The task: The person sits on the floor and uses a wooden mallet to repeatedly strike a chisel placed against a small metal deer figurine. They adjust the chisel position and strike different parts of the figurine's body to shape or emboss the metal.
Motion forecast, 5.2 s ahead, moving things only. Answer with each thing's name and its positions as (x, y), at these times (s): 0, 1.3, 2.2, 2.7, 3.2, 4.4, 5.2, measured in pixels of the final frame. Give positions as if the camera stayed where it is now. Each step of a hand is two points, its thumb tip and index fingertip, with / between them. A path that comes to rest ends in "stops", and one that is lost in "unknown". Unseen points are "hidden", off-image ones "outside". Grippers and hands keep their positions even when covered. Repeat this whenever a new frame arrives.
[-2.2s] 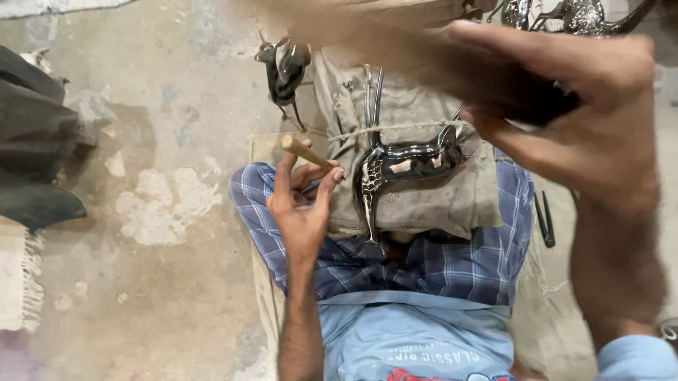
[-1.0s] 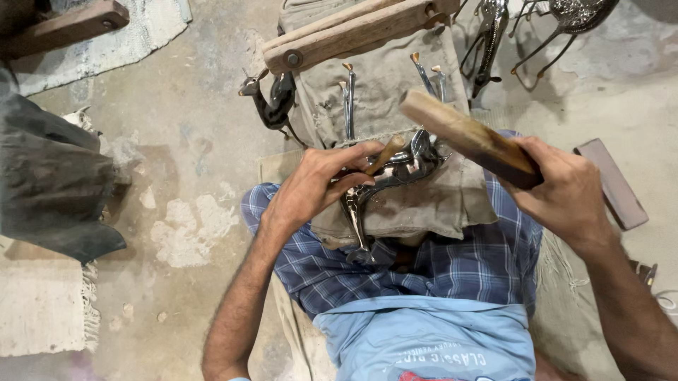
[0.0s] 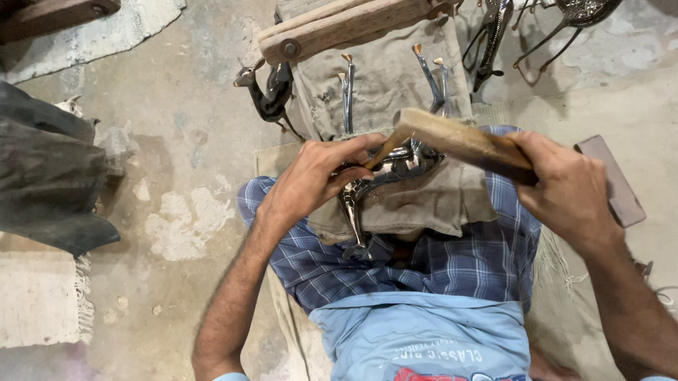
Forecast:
wooden mallet stick: (487, 150) (523, 140) (489, 153) (499, 155) (503, 157) (495, 158) (486, 162)
wooden-handled chisel: (386, 149) (389, 157) (387, 159) (390, 160) (390, 162) (391, 159) (385, 159)
right hand: (510, 164)/(511, 138) (518, 176)/(514, 150) (521, 175)/(516, 152) (519, 181)/(519, 154) (511, 179)/(510, 159) (517, 187)/(514, 158) (513, 181)/(514, 160)

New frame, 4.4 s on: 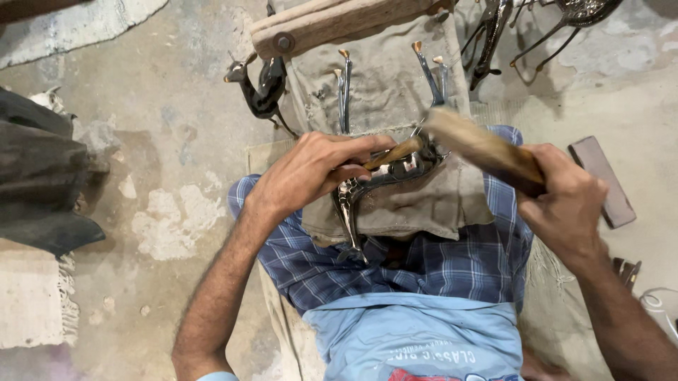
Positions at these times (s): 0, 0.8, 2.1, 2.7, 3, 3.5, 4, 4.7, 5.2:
wooden mallet stick: (496, 156) (487, 159) (500, 102) (458, 48) (480, 16) (475, 27) (488, 36) (500, 69) (487, 46)
wooden-handled chisel: (392, 155) (385, 154) (342, 114) (341, 107) (340, 106) (342, 105) (343, 106) (348, 110) (345, 113)
left hand: (369, 177)/(393, 140) (365, 180)/(387, 140) (354, 147)/(336, 103) (351, 140)/(334, 98) (352, 141)/(336, 99) (353, 141)/(335, 100) (352, 142)/(334, 101) (356, 144)/(341, 97) (349, 145)/(337, 102)
right hand: (518, 185)/(516, 155) (514, 179)/(516, 157) (500, 146)/(521, 93) (470, 85)/(466, 20) (494, 70)/(469, 13) (517, 70)/(474, 25) (512, 56)/outside (519, 76)/(488, 35) (518, 83)/(491, 31)

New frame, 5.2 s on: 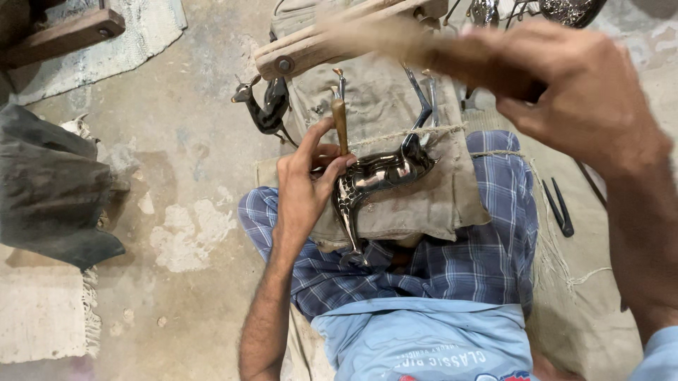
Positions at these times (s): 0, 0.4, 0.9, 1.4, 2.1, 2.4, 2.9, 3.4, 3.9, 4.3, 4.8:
wooden mallet stick: (466, 61) (467, 76) (479, 90) (476, 71) (464, 70) (472, 66) (481, 72) (473, 68) (472, 95) (476, 109) (470, 100)
wooden-handled chisel: (342, 129) (340, 129) (341, 132) (341, 132) (346, 134) (348, 135) (351, 136) (346, 139) (344, 139) (348, 141) (349, 142)
left hand: (348, 158)/(334, 119) (348, 159)/(335, 122) (349, 159)/(334, 121) (348, 161)/(333, 121) (350, 164)/(336, 123) (350, 163)/(339, 125) (353, 168)/(342, 125) stops
right hand: (499, 92)/(467, 47) (493, 89)/(462, 42) (504, 96)/(462, 53) (490, 103)/(461, 64) (496, 103)/(476, 51) (494, 111)/(472, 56) (497, 127)/(474, 67) (492, 109)/(486, 55) (497, 104)/(473, 58) (500, 118)/(474, 80) (500, 120)/(471, 82)

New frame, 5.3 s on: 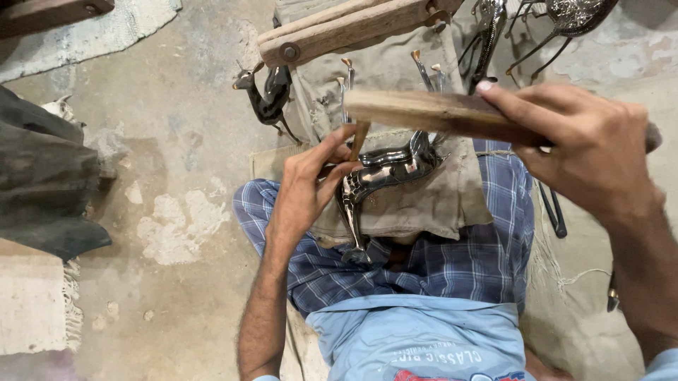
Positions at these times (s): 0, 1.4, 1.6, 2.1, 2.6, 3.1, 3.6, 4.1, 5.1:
wooden mallet stick: (487, 119) (569, 124) (526, 94) (498, 132) (508, 114) (492, 54) (424, 64) (450, 86) (517, 128)
wooden-handled chisel: (359, 139) (355, 136) (375, 138) (388, 143) (389, 143) (358, 131) (342, 137) (357, 137) (394, 134)
left hand: (357, 168)/(354, 126) (369, 163)/(347, 120) (372, 166)/(368, 124) (374, 171)/(384, 135) (378, 171)/(384, 131) (369, 159)/(351, 124) (362, 158)/(335, 130) (371, 160)/(352, 129) (379, 164)/(392, 124)
right hand: (508, 130)/(493, 83) (458, 181)/(467, 149) (476, 161)/(485, 129) (524, 154)/(511, 112) (539, 131)/(521, 93) (526, 91)/(493, 44) (472, 74)/(424, 26) (493, 93)/(445, 50) (548, 143)/(530, 113)

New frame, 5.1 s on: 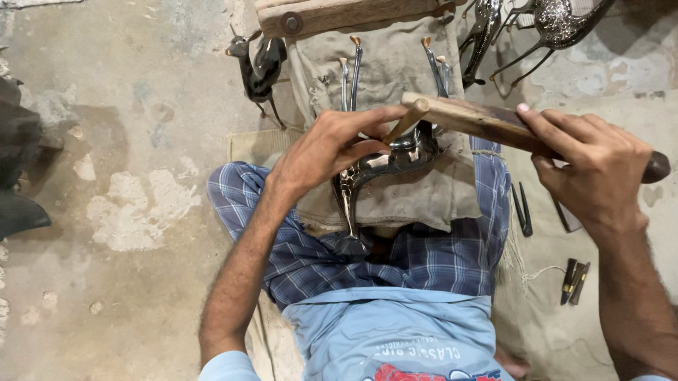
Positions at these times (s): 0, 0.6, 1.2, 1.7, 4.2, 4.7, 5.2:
wooden mallet stick: (514, 129) (513, 140) (545, 67) (517, 47) hidden hidden hidden
wooden-handled chisel: (404, 123) (407, 121) (410, 120) (388, 106) (328, 113) stops
left hand: (383, 153)/(405, 113) (380, 164)/(409, 140) (386, 150)/(406, 108) (380, 140)/(383, 98) (357, 133)/(320, 109) stops
right hand: (538, 146)/(529, 116) (546, 134)/(554, 117) (539, 110)/(548, 71) (520, 87)/(517, 37) unknown

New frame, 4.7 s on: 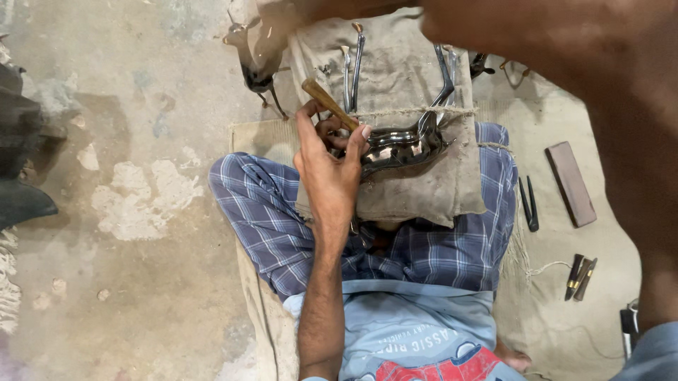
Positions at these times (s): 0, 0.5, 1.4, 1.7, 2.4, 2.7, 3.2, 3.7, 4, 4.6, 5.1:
wooden mallet stick: hidden hidden outside outside (544, 16) (504, 45) (509, 94) (538, 65) (526, 82) (508, 89) (508, 70)
wooden-handled chisel: (332, 106) (329, 108) (339, 103) (344, 100) (367, 107) (378, 108) (405, 120) (373, 111) (383, 118) (397, 124) (400, 123)
left hand: (363, 126)/(324, 103) (360, 128)/(322, 102) (368, 130)/(333, 94) (370, 132)/(338, 94) (379, 140)/(356, 93) (382, 141)/(371, 96) (393, 151)/(400, 104) (379, 146)/(368, 100) (383, 149)/(378, 104) (387, 154)/(392, 110) (388, 154)/(393, 109)

